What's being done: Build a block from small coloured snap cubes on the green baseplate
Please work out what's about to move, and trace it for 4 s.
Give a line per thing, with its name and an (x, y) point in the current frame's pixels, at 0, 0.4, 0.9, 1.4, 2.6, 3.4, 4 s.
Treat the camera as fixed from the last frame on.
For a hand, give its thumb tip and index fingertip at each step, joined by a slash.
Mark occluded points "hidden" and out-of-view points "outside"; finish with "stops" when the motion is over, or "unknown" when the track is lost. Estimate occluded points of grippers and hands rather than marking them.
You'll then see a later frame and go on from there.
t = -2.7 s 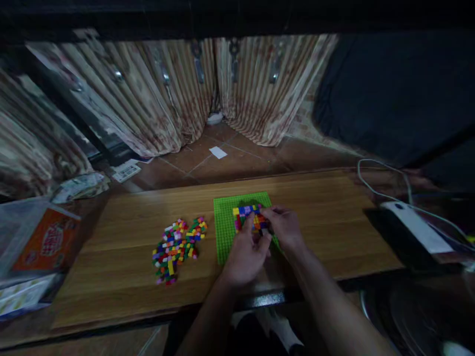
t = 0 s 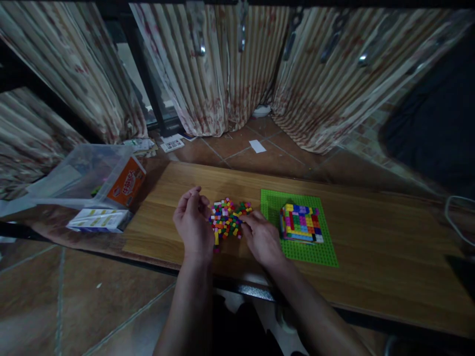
small purple cube: hidden hidden hidden (259, 224) (295, 211) hidden hidden
left hand: (202, 192)/(201, 192) (201, 192)/(199, 190) (219, 194)/(214, 190) (248, 198)/(245, 198) (289, 224)/(289, 210) (291, 228)/(289, 210) (294, 229)/(291, 211)
right hand: (245, 224)/(236, 223) (243, 226)/(239, 223) (241, 222)/(238, 225) (259, 228)/(255, 232) (300, 210)/(297, 208) (294, 206)/(296, 204) (294, 207)/(294, 205)

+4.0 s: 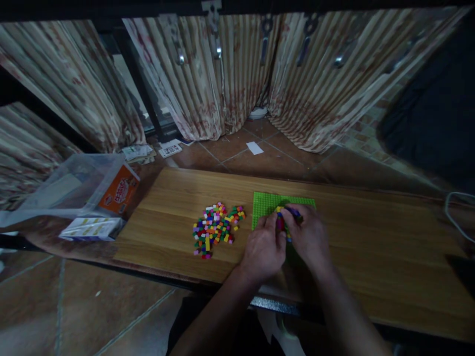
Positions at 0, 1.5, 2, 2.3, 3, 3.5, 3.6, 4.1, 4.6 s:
small light pink cube: hidden hidden hidden hidden (269, 223) (285, 218) (290, 215) (285, 216) (285, 216)
left hand: (282, 233)/(280, 214) (232, 221)/(239, 221) (230, 222)/(236, 221) (233, 218)/(233, 219) (275, 223)/(270, 224) (282, 216)/(277, 218) (275, 214)/(274, 215) (281, 223)/(281, 213) (279, 224)/(280, 215)
right hand: (282, 210)/(284, 208) (248, 235)/(242, 236) (247, 237)/(242, 239) (246, 237)/(241, 238) (273, 225)/(266, 221) (289, 220)/(285, 220) (293, 218)/(290, 217) (288, 216)/(285, 217) (289, 215)/(285, 218)

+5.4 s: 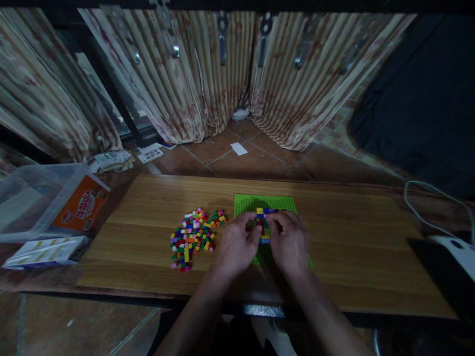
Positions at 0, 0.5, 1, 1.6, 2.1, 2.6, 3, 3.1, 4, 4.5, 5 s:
small pink cube: hidden hidden hidden hidden hidden hidden hidden (220, 241) (267, 217) (272, 216) (271, 214)
left hand: (258, 228)/(260, 218) (258, 227)/(268, 217) (257, 229)/(267, 218) (258, 230)/(268, 218) (208, 204)/(212, 202) (186, 205)/(187, 203) (194, 205)/(194, 203) (200, 205)/(200, 204) (248, 224)/(252, 225) stops
right hand: (270, 216)/(266, 222) (270, 219)/(265, 221) (271, 219)/(264, 221) (270, 219)/(268, 219) (229, 249)/(223, 250) (210, 254)/(212, 253) (210, 252)/(208, 257) (225, 243)/(220, 245) (269, 217)/(270, 217) (269, 214)/(274, 209) (269, 211)/(271, 208)

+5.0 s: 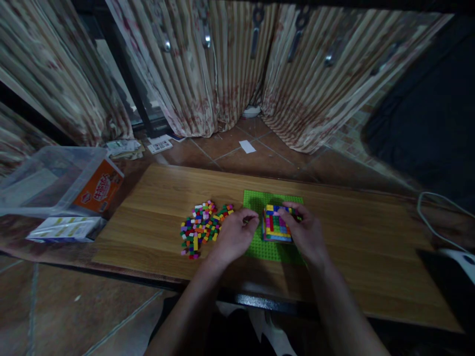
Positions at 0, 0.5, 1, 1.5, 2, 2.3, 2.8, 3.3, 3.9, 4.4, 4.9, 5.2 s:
small magenta cube: hidden hidden hidden hidden hidden hidden hidden hidden hidden (250, 220) (284, 215) (281, 215)
left hand: (257, 220)/(262, 223) (258, 221)/(264, 223) (226, 196)/(229, 195) (212, 194)/(213, 193) (185, 191)/(185, 190) (167, 193)/(164, 192) (157, 196)/(155, 195) (156, 197)/(152, 195) (158, 197)/(156, 194) (169, 196)/(167, 192) (210, 198)/(210, 195) (211, 198)/(209, 195)
right hand: (279, 209)/(281, 205) (278, 209)/(280, 207) (293, 212)/(291, 210) (252, 230)/(248, 231) (233, 234)/(228, 221) (223, 229)/(223, 211) (209, 245)/(203, 236) (205, 249)/(198, 245) (192, 259)/(192, 258) (253, 224)/(249, 220) (288, 216)/(280, 211) (284, 215)/(279, 211)

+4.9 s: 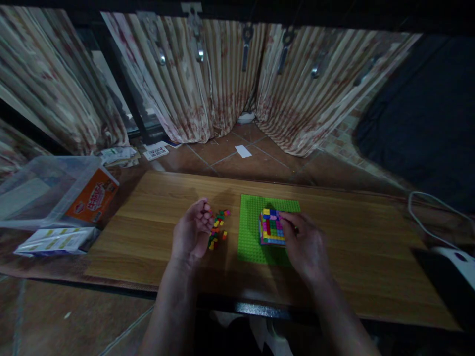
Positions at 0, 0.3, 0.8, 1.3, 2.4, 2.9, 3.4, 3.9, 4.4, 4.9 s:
small magenta cube: hidden hidden hidden hidden hidden hidden hidden hidden (184, 258) (263, 214)
left hand: (207, 204)/(207, 201) (207, 205)/(206, 201) (204, 204)/(203, 201) (202, 203)/(201, 201) (166, 204)/(165, 202) (155, 206)/(153, 204) (152, 208)/(149, 205) (153, 206)/(150, 204) (153, 206)/(151, 204) (173, 205)/(171, 201)
right hand: (285, 220)/(277, 215) (281, 219)/(276, 216) (287, 217)/(285, 214) (281, 213)/(285, 209) (225, 257)/(218, 256) (179, 271)/(178, 267) (184, 263)/(185, 264) (189, 259)/(184, 259) (183, 262)/(182, 267) (270, 219)/(263, 214)

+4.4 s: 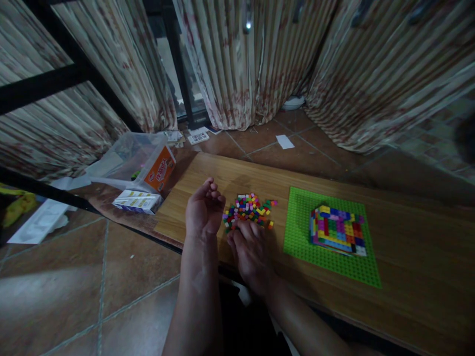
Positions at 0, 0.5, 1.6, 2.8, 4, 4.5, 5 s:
small magenta cube: (230, 235) (332, 209) (347, 218) (340, 227) stops
small orange cube: hidden hidden hidden hidden hidden (271, 226) (281, 217)
left hand: (211, 183)/(210, 180) (228, 184)/(228, 181) (322, 226)/(326, 221) (321, 228)/(322, 219) (293, 199)/(296, 196) (257, 185)/(255, 183) (276, 193)/(276, 192)
right hand: (231, 239)/(228, 243) (343, 215)/(332, 209) (353, 218)/(344, 218) (351, 214)/(353, 215) (316, 223)/(312, 220) (274, 230)/(262, 223) (284, 220)/(279, 209)

